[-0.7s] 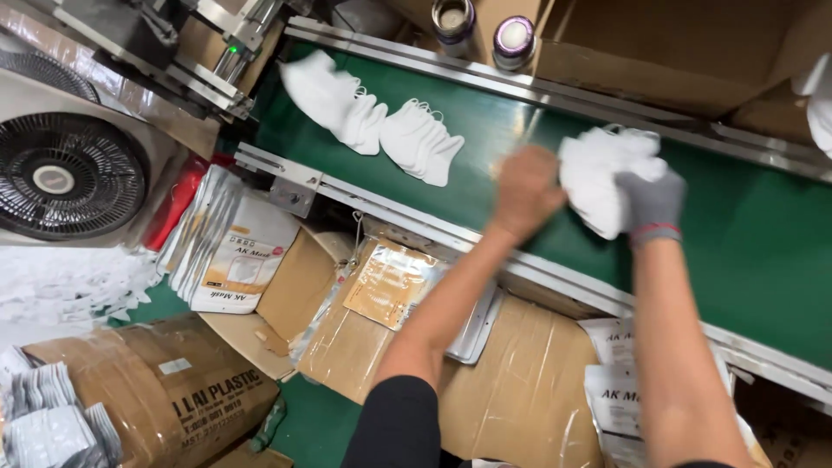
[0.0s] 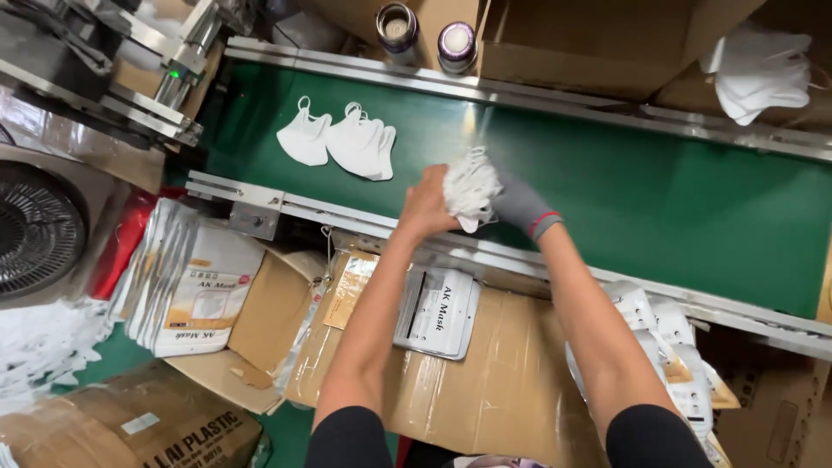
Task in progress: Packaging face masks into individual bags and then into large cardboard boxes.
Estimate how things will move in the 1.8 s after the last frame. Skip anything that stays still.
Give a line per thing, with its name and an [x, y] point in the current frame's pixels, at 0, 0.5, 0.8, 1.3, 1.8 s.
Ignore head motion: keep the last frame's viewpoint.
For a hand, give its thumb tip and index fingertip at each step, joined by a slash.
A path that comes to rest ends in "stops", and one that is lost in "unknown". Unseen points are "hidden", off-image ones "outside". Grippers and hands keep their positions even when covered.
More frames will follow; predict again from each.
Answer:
stack of white face masks: [471, 189] [462, 207] [470, 210] [510, 229] [458, 287]
white and orange AK Mask bag: [400, 302] [400, 302] [400, 302] [394, 294] [380, 304]
left hand: [469, 209]/[447, 172] [472, 228]/[436, 167] [473, 234]/[455, 198] [438, 298]/[429, 293] [427, 295]/[427, 288]
right hand: [482, 202]/[484, 161] [487, 215]/[489, 172] [477, 220]/[484, 183] [517, 236]/[522, 215] [470, 290]/[471, 272]

